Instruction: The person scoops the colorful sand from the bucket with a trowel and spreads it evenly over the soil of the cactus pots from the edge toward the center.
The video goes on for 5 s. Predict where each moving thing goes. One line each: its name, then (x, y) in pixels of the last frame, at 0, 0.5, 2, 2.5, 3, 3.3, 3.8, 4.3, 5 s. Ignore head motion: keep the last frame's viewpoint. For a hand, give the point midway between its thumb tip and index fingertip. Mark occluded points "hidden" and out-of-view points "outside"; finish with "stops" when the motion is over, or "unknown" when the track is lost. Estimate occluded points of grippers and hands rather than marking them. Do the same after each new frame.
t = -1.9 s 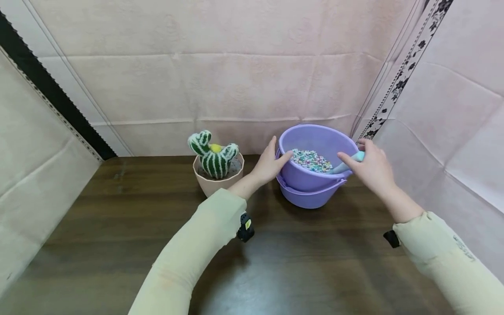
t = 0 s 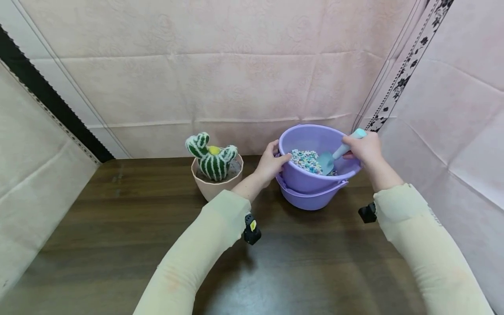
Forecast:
light blue trowel: (339, 153) (335, 152) (326, 149) (326, 146) (330, 142) (336, 142) (343, 143) (344, 143) (335, 138)
left hand: (283, 147) (284, 147) (283, 147) (283, 147) (283, 147) (283, 147) (283, 147) (282, 149) (250, 161)
right hand: (344, 140) (341, 141) (338, 135) (344, 134) (350, 131) (356, 132) (363, 133) (365, 133) (356, 128)

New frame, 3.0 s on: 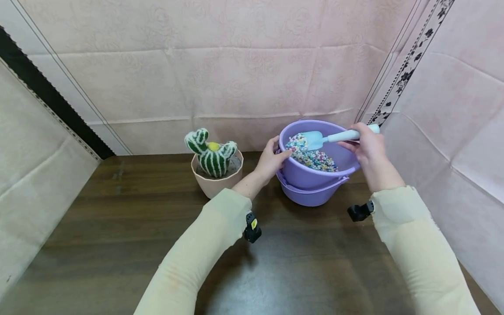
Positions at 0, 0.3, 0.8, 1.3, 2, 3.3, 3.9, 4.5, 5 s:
light blue trowel: (331, 138) (337, 138) (344, 139) (345, 139) (336, 134) (300, 135) (284, 140) (274, 141) (269, 142)
left hand: (283, 143) (283, 143) (284, 143) (282, 145) (249, 157) (189, 162) (195, 164) stops
right hand: (351, 127) (358, 128) (365, 129) (367, 129) (358, 124) (320, 124) (302, 128) (289, 128) (282, 128)

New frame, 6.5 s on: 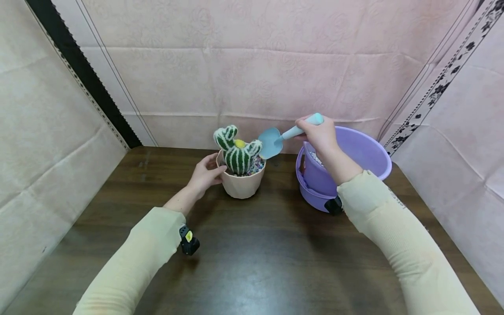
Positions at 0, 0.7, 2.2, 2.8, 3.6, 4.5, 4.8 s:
light blue trowel: (289, 134) (285, 133) (340, 121) (369, 127) (373, 138) (351, 155) (353, 155)
left hand: (220, 160) (220, 160) (232, 164) (277, 167) (303, 148) (309, 147) (309, 147)
right hand: (295, 123) (289, 123) (357, 109) (388, 115) (389, 125) (354, 143) (360, 141)

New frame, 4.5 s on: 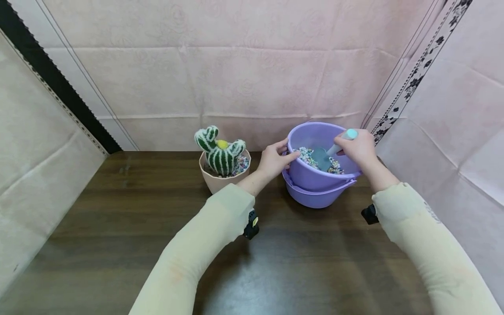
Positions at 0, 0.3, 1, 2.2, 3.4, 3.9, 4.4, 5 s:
light blue trowel: (333, 151) (335, 150) (331, 146) (346, 142) (345, 137) (339, 136) (331, 134) (325, 133)
left hand: (292, 144) (292, 145) (293, 146) (292, 145) (267, 154) (246, 163) (214, 162) (201, 162)
right hand: (335, 139) (341, 137) (349, 133) (366, 130) (365, 127) (360, 125) (349, 123) (343, 123)

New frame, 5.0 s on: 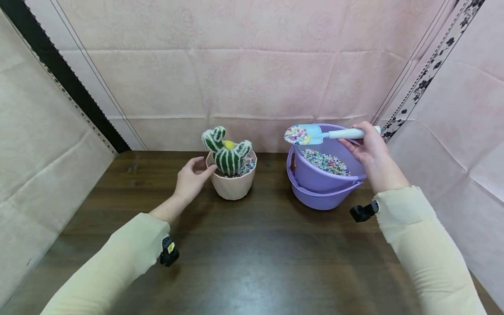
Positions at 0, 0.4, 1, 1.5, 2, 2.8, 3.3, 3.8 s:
light blue trowel: (332, 135) (327, 136) (322, 138) (314, 139) (300, 140) (292, 140) stops
right hand: (350, 125) (345, 127) (340, 128) (332, 129) (316, 129) (305, 129) stops

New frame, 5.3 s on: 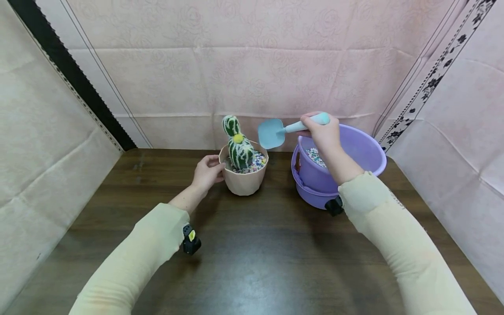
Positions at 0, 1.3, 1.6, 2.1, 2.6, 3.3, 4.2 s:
light blue trowel: (292, 128) (360, 128) (365, 131) (370, 135) (362, 148) (351, 156) (346, 148)
left hand: (220, 159) (260, 167) (280, 165) (299, 149) (304, 143) stops
right hand: (299, 118) (382, 117) (386, 121) (389, 125) (369, 138) (357, 142) (366, 136)

